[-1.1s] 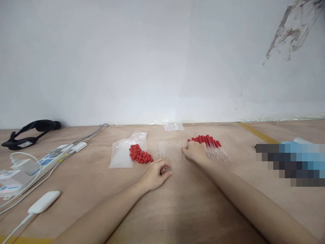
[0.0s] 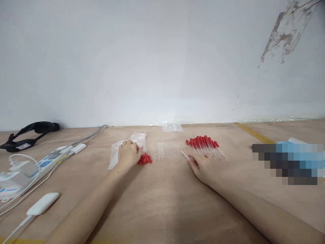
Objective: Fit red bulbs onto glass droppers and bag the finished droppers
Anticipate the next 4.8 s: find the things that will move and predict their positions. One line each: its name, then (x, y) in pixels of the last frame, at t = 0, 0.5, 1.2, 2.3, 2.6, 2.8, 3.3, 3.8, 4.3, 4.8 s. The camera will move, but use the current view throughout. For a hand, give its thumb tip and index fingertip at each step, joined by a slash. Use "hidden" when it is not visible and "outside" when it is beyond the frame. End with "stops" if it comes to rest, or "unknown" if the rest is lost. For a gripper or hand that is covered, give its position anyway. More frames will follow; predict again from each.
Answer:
clear glass dropper tube: (186, 157) (185, 159) (180, 166) (178, 173) (179, 172) (184, 165) hidden hidden hidden hidden
red rubber bulb: (138, 149) (172, 170) (171, 164) (169, 174) (169, 173) (175, 164) hidden hidden hidden hidden
clear glass dropper tube: hidden hidden hidden hidden hidden hidden hidden (178, 154) (184, 147) (188, 155)
left hand: (143, 146)/(139, 150) (173, 172)/(175, 169) (173, 166)/(173, 166) (175, 175)/(175, 176) (175, 174)/(175, 175) (171, 173)/(172, 164) (171, 175)/(172, 174) (171, 174)/(172, 170) (148, 153)/(142, 156) (156, 156)/(157, 156)
right hand: (190, 160)/(188, 157) (191, 162)/(190, 163) (186, 169)/(185, 170) (183, 172)/(184, 178) (181, 172)/(184, 179) (189, 164)/(188, 168) (191, 146)/(194, 149) (179, 149)/(181, 149) (186, 150)/(187, 153) (191, 158)/(191, 158)

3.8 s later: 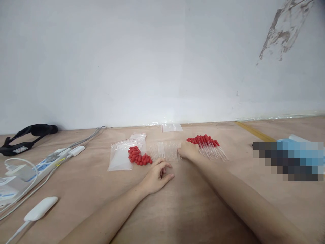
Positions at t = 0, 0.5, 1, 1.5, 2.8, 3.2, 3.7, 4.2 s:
clear glass dropper tube: (179, 153) (184, 146) (188, 155) (181, 166) (179, 175) (179, 175) (205, 148) hidden
red rubber bulb: hidden hidden (160, 154) (170, 167) (171, 175) (171, 176) (199, 142) hidden
left hand: (172, 174)/(173, 170) (148, 153)/(142, 156) (157, 156)/(158, 156) (172, 168)/(174, 169) (175, 176)/(175, 178) (175, 176)/(176, 177) (171, 173)/(172, 172) (171, 174)/(172, 172)
right hand: (179, 149)/(182, 149) (186, 149)/(187, 153) (192, 157)/(192, 157) (187, 169)/(182, 168) (184, 174)/(185, 179) (180, 175)/(181, 181) (199, 146)/(201, 153) (187, 144)/(190, 149)

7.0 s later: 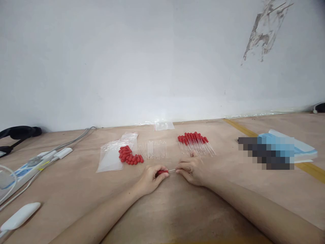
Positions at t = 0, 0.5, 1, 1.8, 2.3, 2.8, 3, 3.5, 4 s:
clear glass dropper tube: (173, 171) (171, 172) (195, 145) hidden hidden hidden hidden hidden hidden
red rubber bulb: (162, 172) (164, 174) (190, 139) hidden hidden hidden hidden hidden hidden
clear glass dropper tube: hidden hidden hidden hidden (164, 150) (181, 151) (186, 154) (176, 163) (173, 169)
red rubber bulb: hidden hidden hidden hidden hidden hidden (144, 150) (165, 166) (164, 167)
left hand: (168, 173)/(168, 174) (169, 175)/(169, 175) (164, 173)/(165, 171) (165, 174)/(167, 167) (143, 160)/(144, 161) (138, 158)/(143, 158) (140, 157)/(148, 152) (167, 169)/(164, 166) (167, 169)/(167, 169)
right hand: (179, 169)/(178, 172) (175, 171)/(177, 177) (191, 142)/(193, 149) (168, 147)/(169, 144) (167, 150)/(167, 145) (184, 157)/(182, 152) (187, 158)/(184, 155) (180, 168)/(178, 167) (177, 173)/(175, 175)

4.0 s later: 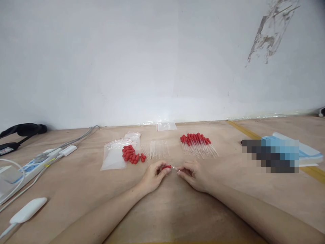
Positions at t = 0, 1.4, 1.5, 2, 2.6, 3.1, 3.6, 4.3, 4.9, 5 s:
red rubber bulb: (167, 167) (165, 172) (165, 170) (179, 137) hidden hidden hidden hidden hidden hidden
clear glass dropper tube: hidden hidden hidden hidden hidden (167, 149) (182, 153) (175, 163) (173, 168) (173, 169)
left hand: (170, 169)/(170, 169) (170, 173)/(171, 175) (169, 173)/(170, 168) (165, 172)/(165, 170) (165, 172)/(165, 170) (148, 155)/(150, 155) (144, 153)/(145, 156) (167, 169)/(166, 165) (166, 168)/(168, 168) (167, 169)/(169, 169)
right hand: (179, 173)/(178, 175) (174, 172)/(176, 178) (175, 171)/(177, 179) (182, 141)/(185, 147) (170, 147)/(174, 148) (168, 147)/(170, 149) (187, 157)/(183, 152) (181, 166)/(179, 168) (179, 171)/(177, 173) (179, 171)/(177, 173)

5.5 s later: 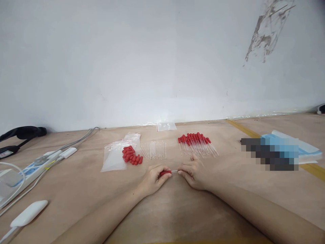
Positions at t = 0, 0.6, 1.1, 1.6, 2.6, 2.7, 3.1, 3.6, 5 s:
clear glass dropper tube: (175, 171) (173, 173) (194, 147) hidden hidden hidden hidden hidden hidden
red rubber bulb: (166, 173) (165, 173) (188, 141) hidden hidden hidden hidden hidden hidden
clear glass dropper tube: hidden hidden hidden hidden (167, 149) (168, 149) (168, 150) (172, 150) (171, 163)
stack of clear plastic bags: (117, 155) (117, 155) (117, 155) (117, 155) (115, 151) (116, 151) (123, 151) (126, 148) (125, 150)
pile of red rubber bulbs: (132, 157) (132, 157) (132, 157) (132, 157) (133, 156) (134, 156) (140, 155) (146, 153) (143, 153)
left hand: (171, 174)/(171, 174) (170, 174)/(170, 176) (165, 173)/(166, 170) (166, 173)/(167, 172) (135, 146)/(132, 141) (137, 149)/(134, 145) (146, 147)/(146, 151) (148, 146)/(147, 144) (164, 165)/(161, 162)
right hand: (181, 172)/(179, 174) (175, 172)/(178, 179) (190, 146)/(194, 153) (185, 141)/(188, 145) (168, 147)/(170, 150) (169, 148)/(171, 152) (168, 149)/(170, 152) (171, 148)/(173, 150) (178, 166)/(175, 166)

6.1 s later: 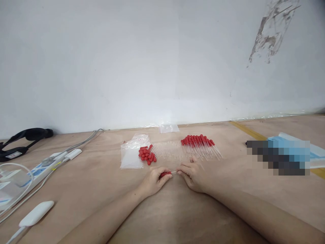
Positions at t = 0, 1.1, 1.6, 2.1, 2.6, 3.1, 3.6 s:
clear glass dropper tube: (174, 173) (199, 142) hidden hidden hidden hidden hidden
red rubber bulb: (166, 174) (193, 135) hidden hidden hidden hidden hidden
clear glass dropper tube: hidden hidden hidden (178, 149) (177, 164) (178, 163) (174, 169)
red rubber bulb: (151, 147) (151, 147) (151, 147) (151, 147) (150, 143) (153, 136) (163, 169)
left hand: (171, 175)/(171, 176) (166, 173)/(165, 174) (166, 173)/(166, 174) (165, 172)/(166, 173) (157, 143)/(151, 144) (155, 138)/(155, 138) (167, 171)/(161, 169)
right hand: (181, 171)/(178, 174) (197, 140)/(198, 144) (183, 147)/(184, 148) (180, 147)/(182, 149) (184, 169)/(182, 168) (184, 168)/(179, 166) (180, 171)/(176, 170)

